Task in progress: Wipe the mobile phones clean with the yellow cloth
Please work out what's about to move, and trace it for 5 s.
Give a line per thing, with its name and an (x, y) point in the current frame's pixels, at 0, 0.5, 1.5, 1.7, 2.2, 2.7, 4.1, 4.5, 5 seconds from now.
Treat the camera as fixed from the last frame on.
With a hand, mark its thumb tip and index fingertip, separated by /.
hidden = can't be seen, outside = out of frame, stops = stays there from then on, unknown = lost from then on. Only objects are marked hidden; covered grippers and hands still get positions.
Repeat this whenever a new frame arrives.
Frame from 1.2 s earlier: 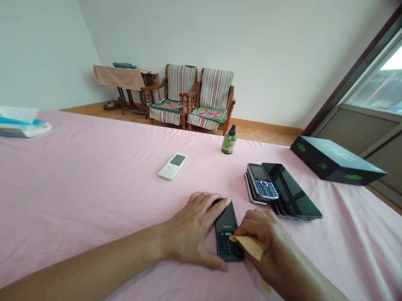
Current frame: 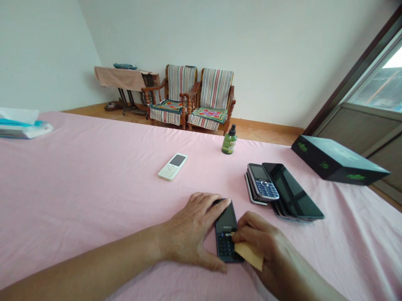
yellow cloth: (249, 254) (253, 255) (243, 261) (239, 260) (235, 259) (235, 263) (256, 252) (255, 250) (255, 253)
right hand: (239, 246)/(232, 257) (241, 246)/(235, 260) (240, 244)/(234, 259) (237, 246)/(231, 259) (237, 244)/(229, 257) (236, 251)/(228, 261) (250, 250)/(241, 256) (251, 247)/(240, 249) (250, 248)/(239, 259)

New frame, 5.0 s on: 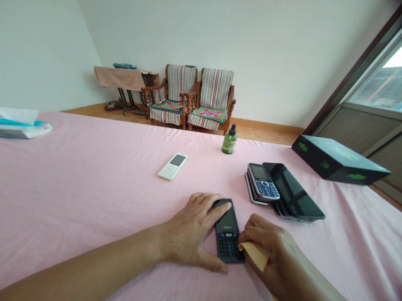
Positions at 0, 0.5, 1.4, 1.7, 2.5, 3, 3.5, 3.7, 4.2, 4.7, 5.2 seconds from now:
black keypad phone: (228, 230) (227, 230) (226, 229) (225, 228) (225, 222) (225, 220) (224, 220) (225, 221) (222, 215) (223, 213) (220, 211)
yellow cloth: (256, 254) (242, 261) (237, 261) (234, 264) (249, 243) (231, 248) (231, 247) (244, 245) (248, 237) (238, 240) (222, 237)
left hand: (229, 282)/(234, 208) (229, 279)/(236, 207) (227, 273)/(235, 206) (227, 274)/(236, 206) (225, 263)/(227, 193) (226, 260)/(230, 195) (225, 263)/(230, 196) (225, 265)/(229, 195) (224, 255)/(226, 190) (220, 250)/(225, 190) (215, 248)/(226, 191)
right hand: (251, 249)/(239, 260) (243, 256)/(227, 261) (232, 252)/(223, 262) (228, 251)/(218, 262) (244, 239)/(233, 245) (227, 241)/(220, 251) (228, 240)/(221, 253) (244, 241)/(232, 250) (244, 232)/(232, 234) (235, 234)/(223, 240) (218, 231)/(213, 243)

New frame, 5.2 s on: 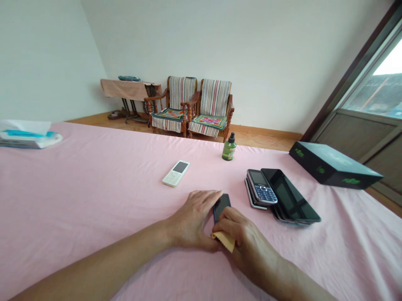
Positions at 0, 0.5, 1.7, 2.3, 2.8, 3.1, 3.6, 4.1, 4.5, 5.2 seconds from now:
yellow cloth: (225, 240) (251, 241) (236, 237) (234, 235) (241, 234) (233, 234) (247, 228) (227, 234) (233, 235) (231, 238)
left hand: (219, 251)/(227, 196) (224, 254)/(226, 194) (226, 244)/(223, 188) (224, 244)/(222, 188) (225, 244)/(223, 189) (225, 243)/(223, 189) (223, 240)/(223, 188) (221, 239)/(222, 188) (223, 239)/(222, 188) (226, 241)/(222, 187)
right hand: (220, 234)/(216, 246) (243, 233)/(236, 244) (226, 229)/(225, 241) (225, 229)/(224, 241) (227, 230)/(227, 240) (223, 229)/(224, 241) (241, 222)/(235, 227) (220, 228)/(215, 237) (224, 226)/(219, 235) (223, 230)/(217, 236)

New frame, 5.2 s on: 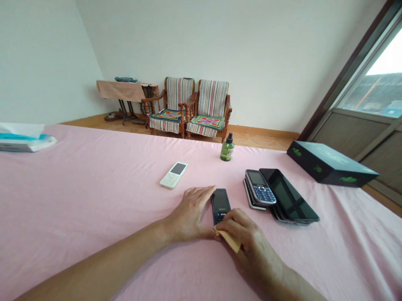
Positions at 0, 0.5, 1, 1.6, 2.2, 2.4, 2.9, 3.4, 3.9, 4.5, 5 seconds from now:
yellow cloth: (231, 241) (240, 244) (248, 232) (249, 230) (247, 234) (246, 236) (245, 238) (242, 241) (238, 243) (225, 245) (227, 244)
right hand: (222, 232)/(216, 239) (232, 234)/(225, 242) (241, 218)/(235, 224) (243, 225)/(233, 218) (244, 227)/(231, 229) (239, 225)/(231, 231) (236, 227)/(233, 237) (232, 230)/(232, 238) (228, 235)/(229, 241) (218, 238)/(219, 243) (219, 235)/(220, 244)

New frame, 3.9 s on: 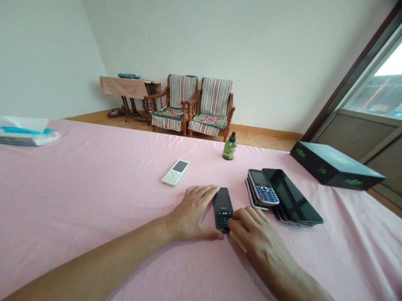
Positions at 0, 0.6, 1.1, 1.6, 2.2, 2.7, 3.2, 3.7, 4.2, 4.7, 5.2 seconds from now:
yellow cloth: (239, 242) (226, 243) (228, 243) (248, 239) (244, 234) (244, 236) (237, 237) (232, 237) (229, 237) (235, 232) (240, 231)
left hand: (225, 243)/(223, 189) (219, 238)/(223, 190) (221, 237)/(224, 189) (227, 245)/(222, 189) stops
right hand: (229, 234)/(230, 239) (219, 236)/(219, 241) (220, 233)/(221, 242) (240, 226)/(240, 237) (238, 224)/(229, 228) (236, 227)/(235, 236) (228, 227)/(230, 236) (223, 229)/(226, 236) (220, 230)/(222, 237) (231, 226)/(220, 222) (240, 227)/(226, 224)

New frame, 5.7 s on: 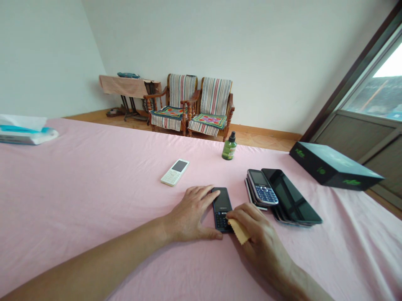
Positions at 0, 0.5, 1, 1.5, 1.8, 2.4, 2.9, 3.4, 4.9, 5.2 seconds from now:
yellow cloth: (239, 232) (243, 229) (240, 232) (232, 234) (229, 234) (232, 230) (244, 225) (241, 225) (226, 234) (228, 232)
right hand: (238, 225)/(227, 224) (241, 224)/(233, 227) (240, 225)/(230, 230) (228, 225)/(220, 227) (224, 227)/(218, 230) (229, 224)/(219, 219) (244, 222)/(235, 223) (238, 221)/(230, 221) (225, 228)/(212, 226) (226, 227)/(213, 224)

